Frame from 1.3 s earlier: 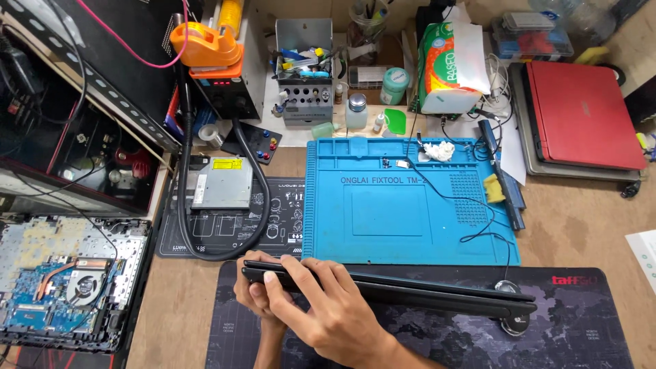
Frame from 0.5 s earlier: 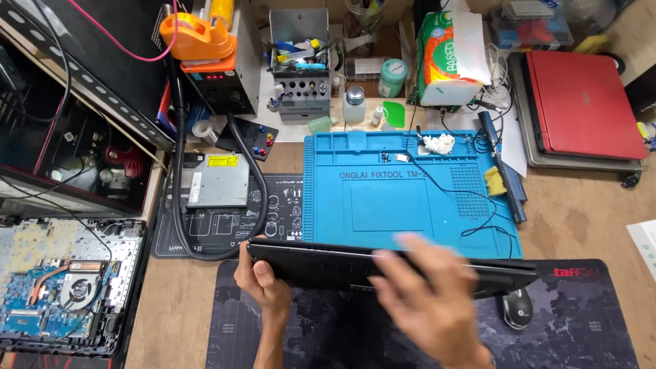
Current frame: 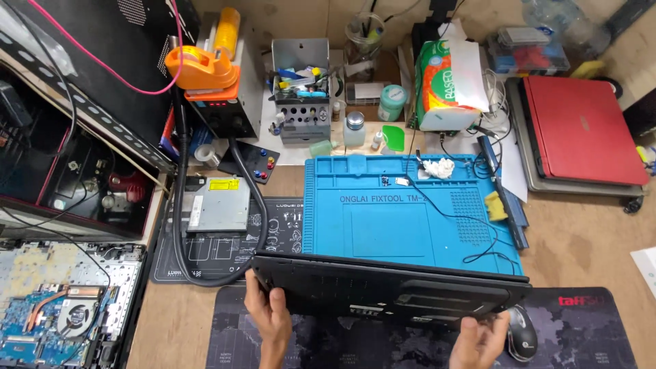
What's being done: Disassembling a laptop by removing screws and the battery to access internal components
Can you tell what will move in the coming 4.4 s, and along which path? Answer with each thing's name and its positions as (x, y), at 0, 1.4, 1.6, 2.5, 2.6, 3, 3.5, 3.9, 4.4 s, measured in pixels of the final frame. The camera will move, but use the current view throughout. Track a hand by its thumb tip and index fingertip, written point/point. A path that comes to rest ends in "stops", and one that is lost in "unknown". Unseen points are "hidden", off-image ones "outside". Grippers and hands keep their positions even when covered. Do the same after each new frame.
black Acer laptop: (387, 292) (360, 266) (360, 264) (365, 267) stops
long black laptop battery: (504, 192) (504, 192) (504, 192) (502, 188) (501, 187) (508, 187) (515, 229) (412, 268) (385, 310)
left hand: (273, 290)/(274, 286) (309, 258)/(284, 242) (310, 260)/(288, 243) (362, 250)/(349, 223) (362, 250)/(349, 222) (360, 250)/(347, 223) (353, 256)/(346, 236) (406, 316)/(380, 260) (347, 318)/(376, 284)
right hand: (472, 319)/(481, 312) (430, 265)/(446, 256) (432, 270)/(449, 254) (508, 225)/(520, 199) (507, 228)/(520, 199) (512, 228)/(521, 202) (517, 277)/(505, 252) (371, 327)/(391, 308) (407, 329)/(410, 302)

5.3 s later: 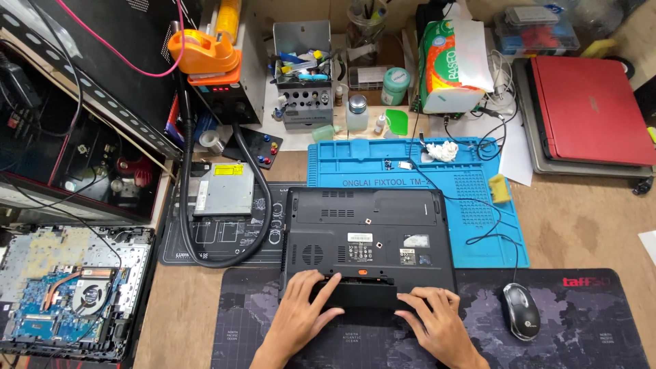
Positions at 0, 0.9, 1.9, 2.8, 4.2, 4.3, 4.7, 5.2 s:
long black laptop battery: (364, 295) (362, 292) (363, 290) (363, 292) (353, 288) stops
left hand: (342, 309)/(337, 276) (332, 303)/(329, 275) (337, 302)/(333, 276) (339, 304)/(330, 276) (324, 300)/(322, 276) (324, 299)/(323, 277) (324, 299)/(324, 277) (335, 299)/(329, 275)
right hand: (400, 314)/(400, 299) (394, 310)/(400, 293) (394, 309)/(400, 295) (393, 308)/(400, 288) (354, 306)/(360, 270) (352, 305)/(360, 271) (352, 303)/(362, 276) (355, 303)/(362, 279)

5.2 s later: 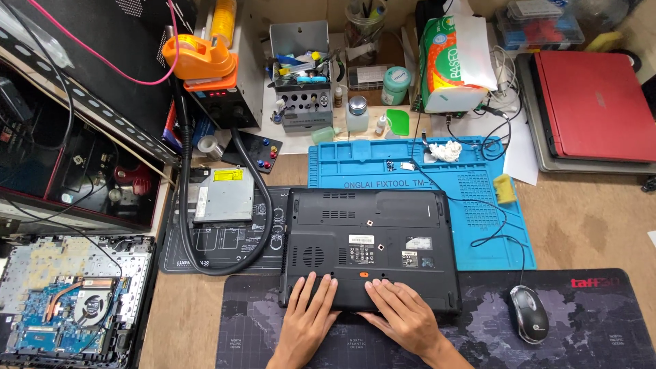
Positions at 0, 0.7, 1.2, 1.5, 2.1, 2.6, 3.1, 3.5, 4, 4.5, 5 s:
black Acer laptop: (369, 250) (369, 250) (369, 250) (369, 250) (369, 250) (372, 249) (379, 229) (381, 220) (380, 222) (379, 217) (378, 216)
long black laptop battery: (359, 295) (361, 295) (363, 295) (362, 294) (363, 294) (367, 294) (370, 249) (368, 235) (371, 240) (375, 233) (374, 231)
left hand: (341, 306)/(335, 283) (346, 306)/(341, 285) (346, 307)/(341, 289) (345, 308)/(341, 293) (346, 306)/(336, 283) (349, 307)/(339, 287) (348, 269)/(321, 242) (305, 248)/(296, 226) (303, 255)/(297, 230) (311, 247)/(282, 210) (303, 217)/(292, 190)
right hand: (361, 310)/(368, 286) (380, 312)/(375, 292) (382, 309)/(379, 291) (381, 309)/(378, 290) (381, 310)/(382, 288) (384, 308)/(386, 291) (390, 269)/(395, 245) (390, 254)/(395, 232) (461, 254)/(482, 229) (457, 230)/(460, 213) (461, 228)/(460, 211)

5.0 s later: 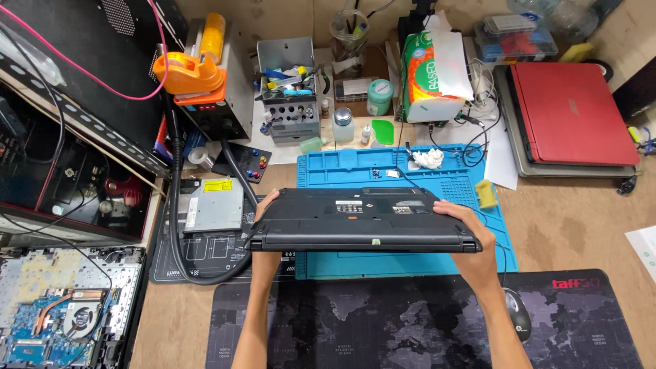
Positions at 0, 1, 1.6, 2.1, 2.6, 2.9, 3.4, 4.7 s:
black Acer laptop: (361, 219) (397, 279) (463, 310) (563, 310) (597, 285) (592, 275) (585, 268) (577, 264)
left hand: (289, 222)/(278, 196) (288, 252)/(296, 242) (379, 237)/(399, 247) (444, 265)/(451, 251) (448, 274)/(451, 260) (448, 273)/(450, 260) (447, 280)/(448, 263) (399, 250)/(407, 249)
right hand: (437, 228)/(436, 212) (522, 300)/(511, 270) outside/(530, 365) outside (650, 361)/(646, 345) (652, 341)/(644, 325) (623, 328)/(607, 368) (429, 269)/(424, 259)

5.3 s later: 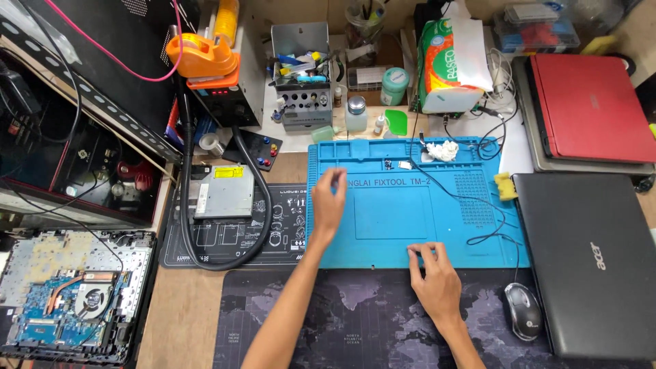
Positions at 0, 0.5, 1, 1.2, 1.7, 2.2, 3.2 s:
small pale green dropper bottle: (324, 134) (324, 134) (309, 134) (315, 151) (335, 222) (333, 223) (348, 225)
left hand: (346, 176)/(350, 173) (310, 143)/(321, 124) (299, 149)/(303, 128) (319, 158)/(316, 145) (340, 229)/(335, 209) (341, 227)/(335, 210) (348, 234)/(355, 213)
right hand: (411, 254)/(411, 250) (411, 252)/(410, 249) (410, 253)/(409, 250) (411, 254)/(410, 249) (353, 233)/(352, 220) (365, 229)/(361, 223) (380, 220)/(373, 214)

